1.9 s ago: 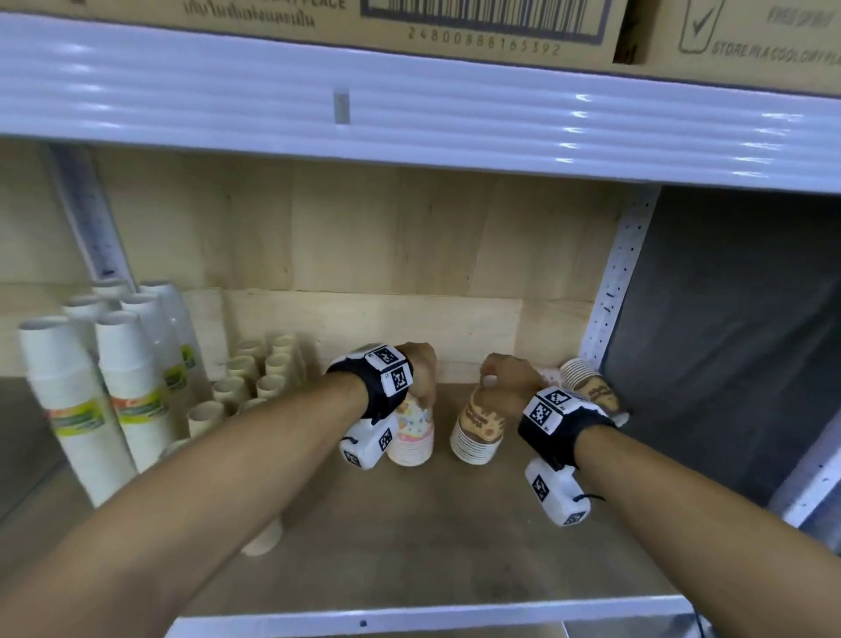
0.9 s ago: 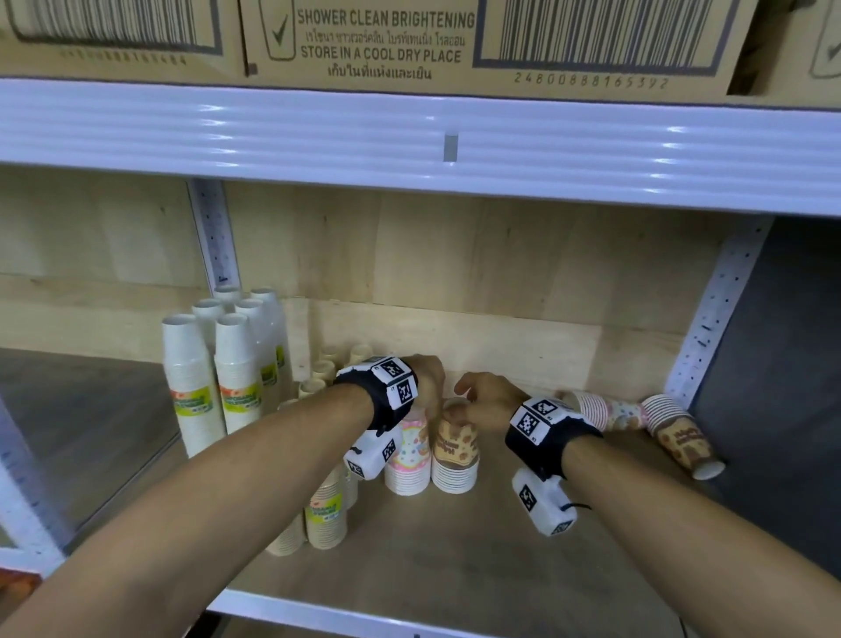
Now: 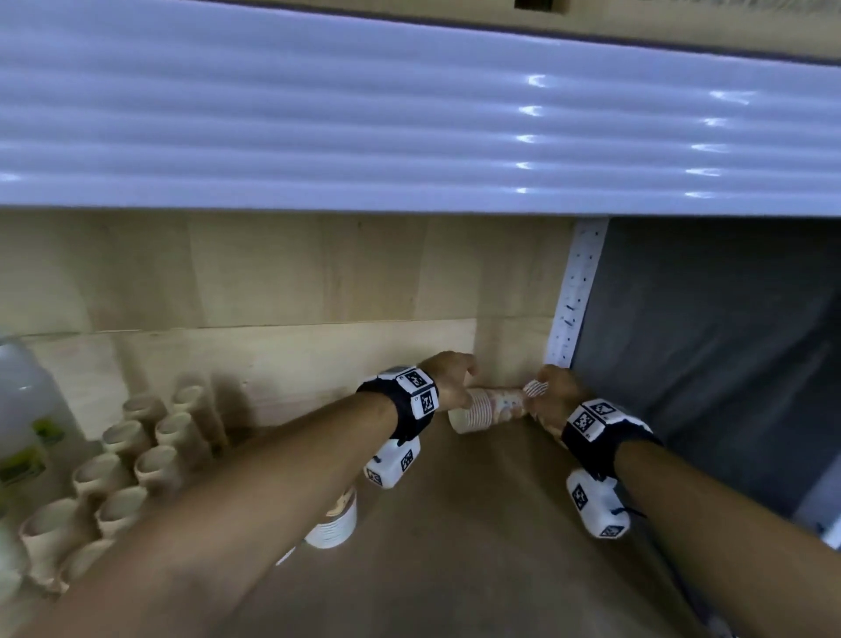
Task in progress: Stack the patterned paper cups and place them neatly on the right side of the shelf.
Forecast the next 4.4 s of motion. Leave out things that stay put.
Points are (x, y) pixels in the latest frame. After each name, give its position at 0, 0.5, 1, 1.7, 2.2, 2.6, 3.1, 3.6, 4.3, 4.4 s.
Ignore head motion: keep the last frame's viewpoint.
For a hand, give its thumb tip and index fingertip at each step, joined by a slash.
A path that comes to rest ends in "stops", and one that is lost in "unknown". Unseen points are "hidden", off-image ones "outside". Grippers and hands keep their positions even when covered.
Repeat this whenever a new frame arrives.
pink patterned cup stack: (486, 409) (507, 401) (507, 404) (484, 404) (458, 448) (450, 460) (444, 476) (445, 472) (439, 408) (441, 409)
brown patterned cup stack: (540, 399) (550, 399) (549, 403) (537, 413) (508, 481) (498, 496) (496, 502) (499, 492) (487, 414) (486, 406)
left hand: (471, 402)/(475, 371) (495, 419)/(491, 381) (488, 424)/(486, 388) (487, 444)/(469, 393) (464, 483)/(446, 429) (464, 492)/(439, 433) (465, 442)/(468, 391) (462, 440)/(468, 411) (450, 371)/(445, 368) (452, 369)/(446, 372)
right hand: (527, 406)/(536, 383) (544, 429)/(562, 392) (542, 430)/(565, 398) (542, 407)/(552, 396) (493, 450)/(505, 427) (479, 462)/(485, 436) (471, 439)/(497, 433) (489, 428)/(506, 429) unknown

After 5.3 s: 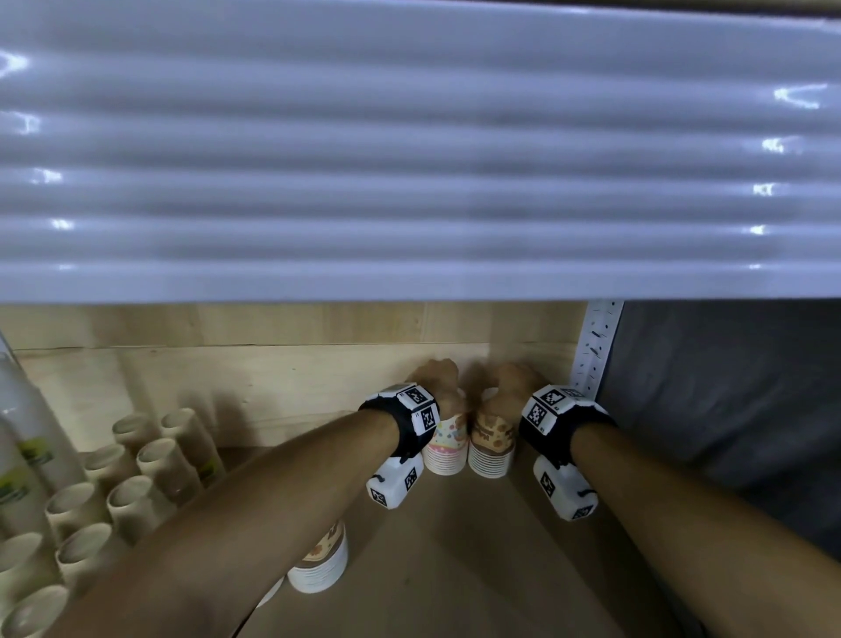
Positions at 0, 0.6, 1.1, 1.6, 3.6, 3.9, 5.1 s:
pink patterned cup stack: (271, 592) (271, 592) (271, 592) (271, 592) (242, 552) (243, 556) (440, 485)
brown patterned cup stack: (319, 555) (319, 555) (319, 555) (319, 555) (314, 532) (314, 535) (505, 482)
pink patterned cup stack: (447, 443) (445, 441) (443, 440) (445, 441) (446, 421) stops
brown patterned cup stack: (493, 445) (491, 441) (490, 438) (491, 437) (491, 404) stops
left hand: (463, 392)/(450, 392) (463, 399)/(452, 401) (460, 395)/(450, 392) (460, 402)/(454, 398) (227, 516)/(251, 482) (238, 525)/(259, 470) (462, 447)/(449, 417)
right hand: (485, 404)/(484, 398) (480, 403)/(472, 392) (483, 401)/(470, 387) (485, 398)/(472, 389) (298, 520)/(280, 457) (296, 523)/(277, 480) (500, 446)/(496, 426)

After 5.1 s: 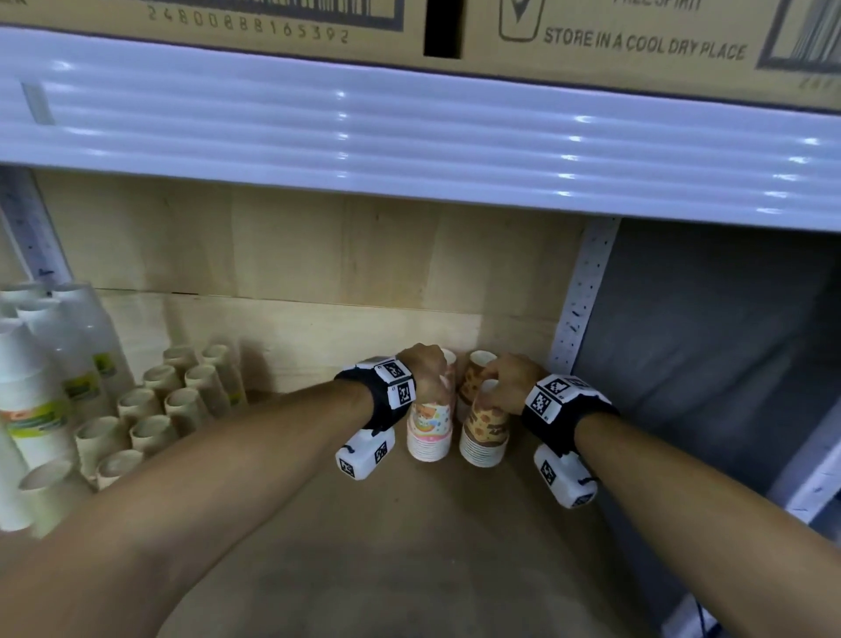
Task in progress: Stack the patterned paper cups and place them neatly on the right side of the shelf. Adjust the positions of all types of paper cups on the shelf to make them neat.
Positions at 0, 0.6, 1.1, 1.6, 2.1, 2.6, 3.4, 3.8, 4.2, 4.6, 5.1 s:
pink patterned cup stack: (430, 424) (439, 422) (439, 420) (440, 420) (439, 421) (441, 419) (439, 417) (399, 433) stops
brown patterned cup stack: (485, 429) (483, 422) (484, 420) (484, 418) (484, 419) (486, 417) (484, 418) (427, 439) stops
beige cup stack with label: (55, 496) (55, 496) (55, 496) (55, 496) (55, 496) (55, 496) (55, 496) (55, 496) (55, 496) (55, 496) (48, 555)
beige cup stack with label: (120, 470) (120, 470) (120, 470) (120, 470) (120, 470) (120, 470) (120, 470) (120, 470) (120, 470) (120, 470) (124, 533)
left hand: (450, 392)/(442, 370) (461, 396)/(450, 375) (449, 396)/(455, 379) (454, 399)/(457, 377) (453, 401)/(457, 375) (459, 398)/(454, 376) (454, 397)/(455, 366) (360, 355)/(362, 328) (194, 371)/(207, 338) (60, 448)/(65, 434) (57, 506)/(87, 460)
right hand: (482, 395)/(481, 381) (477, 393)/(481, 388) (480, 385)/(478, 383) (484, 394)/(478, 387) (481, 400)/(478, 384) (484, 397)/(482, 382) (480, 378)/(475, 366) (399, 342)/(403, 327) (231, 361)/(238, 353) (70, 444)/(94, 425) (78, 490)/(94, 464)

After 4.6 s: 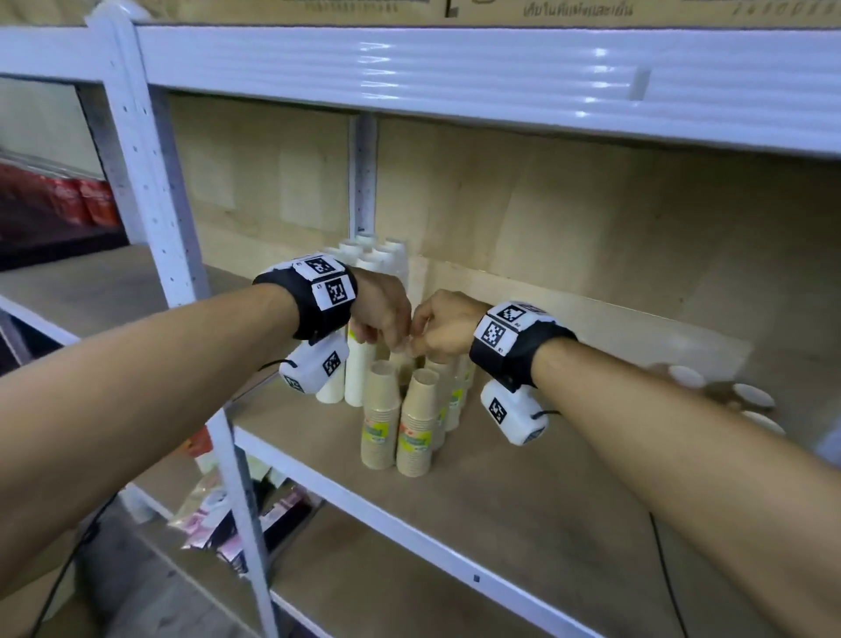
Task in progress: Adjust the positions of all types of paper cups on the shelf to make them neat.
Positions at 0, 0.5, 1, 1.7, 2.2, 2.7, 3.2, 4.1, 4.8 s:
beige cup stack with label: (380, 418) (378, 422) (377, 423) (464, 395) (534, 349) (542, 350) (542, 349) (534, 336) (534, 336)
beige cup stack with label: (417, 425) (415, 429) (414, 429) (513, 423) (576, 384) (569, 365) (566, 359) (569, 347) (569, 347)
left hand: (397, 352)/(394, 343) (389, 391)/(399, 367) (390, 399)/(393, 375) (480, 358)/(474, 338) (546, 330)/(549, 316) (551, 331)/(542, 326) (554, 327)/(545, 322) (533, 280)/(529, 254) (414, 338)/(420, 325)
right hand: (405, 350)/(414, 342) (405, 385)/(412, 370) (410, 400)/(423, 384) (517, 389)/(528, 375) (587, 362)/(597, 353) (586, 345)/(584, 342) (580, 334)/(578, 328) (533, 327)/(536, 311) (430, 352)/(445, 350)

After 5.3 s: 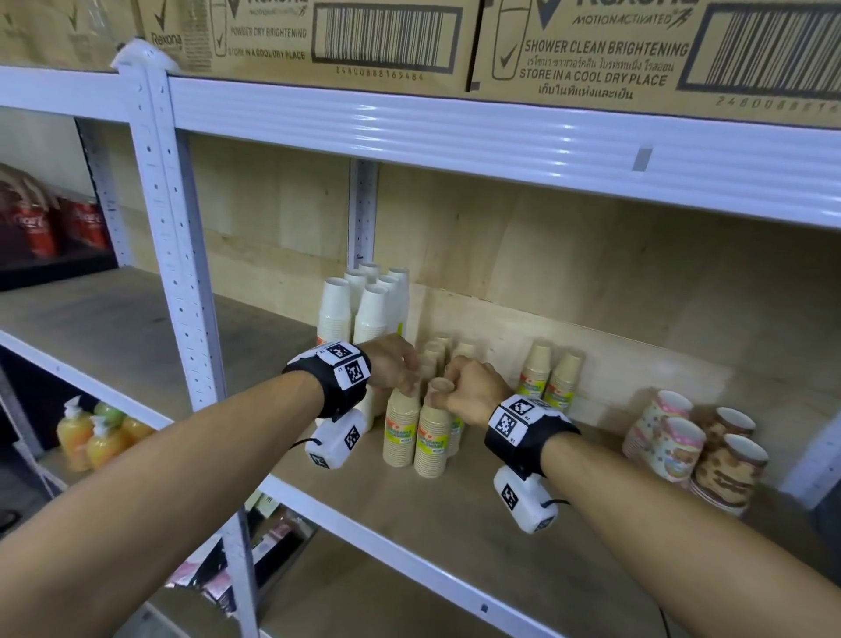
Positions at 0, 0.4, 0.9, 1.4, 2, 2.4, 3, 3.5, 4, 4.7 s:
beige cup stack with label: (401, 424) (399, 422) (413, 436) (491, 415) (536, 387) (540, 387) (539, 385) (548, 385) stops
beige cup stack with label: (432, 430) (432, 431) (453, 436) (532, 413) (605, 385) (609, 369) (607, 361) (607, 348) stops
beige cup stack with label: hidden hidden hidden hidden (443, 407) (443, 407) (443, 407) (443, 407) (443, 407) (423, 400)
left hand: (414, 392)/(417, 373) (410, 398)/(413, 379) (428, 398)/(427, 381) (505, 383)/(501, 370) (546, 365)/(539, 352) (548, 367)/(541, 357) (548, 367)/(541, 352) (534, 335)/(522, 321) (450, 330)/(442, 324) (430, 378)/(424, 364)
right hand: (427, 397)/(447, 387) (420, 408)/(440, 403) (442, 404)/(457, 400) (517, 393)/(530, 392) (593, 370)/(605, 378) (591, 365)/(602, 372) (600, 361)/(609, 360) (576, 338)/(589, 329) (477, 343)/(474, 342) (440, 385)/(461, 378)

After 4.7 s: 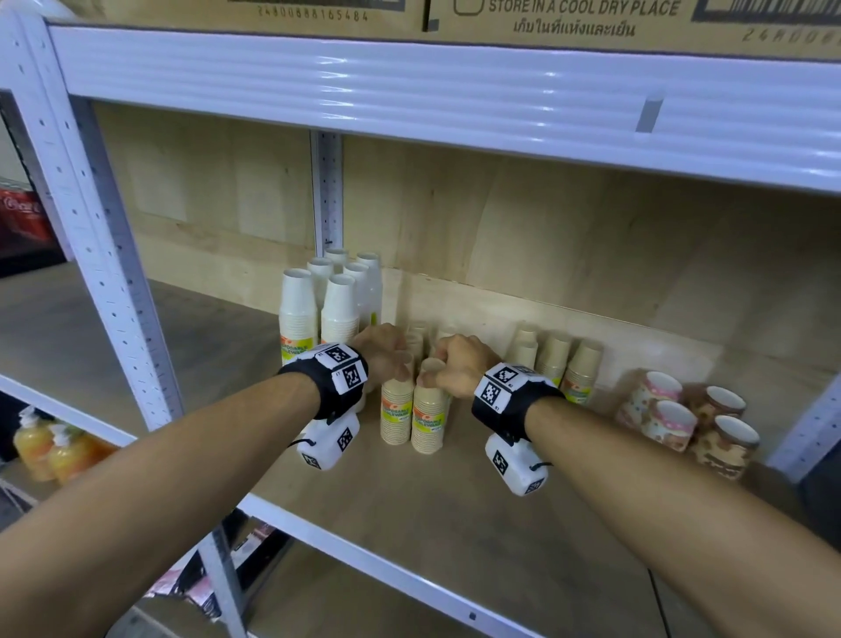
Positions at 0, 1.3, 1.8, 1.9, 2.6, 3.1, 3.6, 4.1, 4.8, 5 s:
beige cup stack with label: (396, 405) (563, 394) (581, 379) (580, 380) (584, 377) (569, 355) (569, 355) (569, 355) hidden hidden
beige cup stack with label: (430, 409) (587, 411) (590, 401) (588, 400) (587, 399) (586, 387) (586, 376) (586, 376) hidden hidden
beige cup stack with label: (415, 338) (415, 338) (415, 338) (415, 338) (415, 338) (415, 338) (409, 382) (407, 385) (480, 399) (502, 402)
beige cup stack with label: hidden (461, 400) (461, 400) (461, 400) (461, 400) (461, 400) (444, 380) (438, 382) (520, 400) (546, 405)
left hand: (407, 374)/(400, 358) (561, 366)/(562, 347) (570, 361)/(566, 355) (570, 364)/(566, 357) (568, 355)/(559, 344) (482, 314)/(478, 290) (428, 343)/(423, 329) (419, 346)/(418, 332) (499, 368)/(499, 350) (521, 375)/(521, 353)
right hand: (418, 381)/(441, 373) (589, 376)/(606, 378) (595, 366)/(606, 370) (594, 365)/(604, 369) (589, 350)/(598, 347) (504, 326)/(515, 319) (442, 347)/(453, 335) (426, 364)/(440, 352) (508, 372)/(523, 372) (531, 378)/(545, 375)

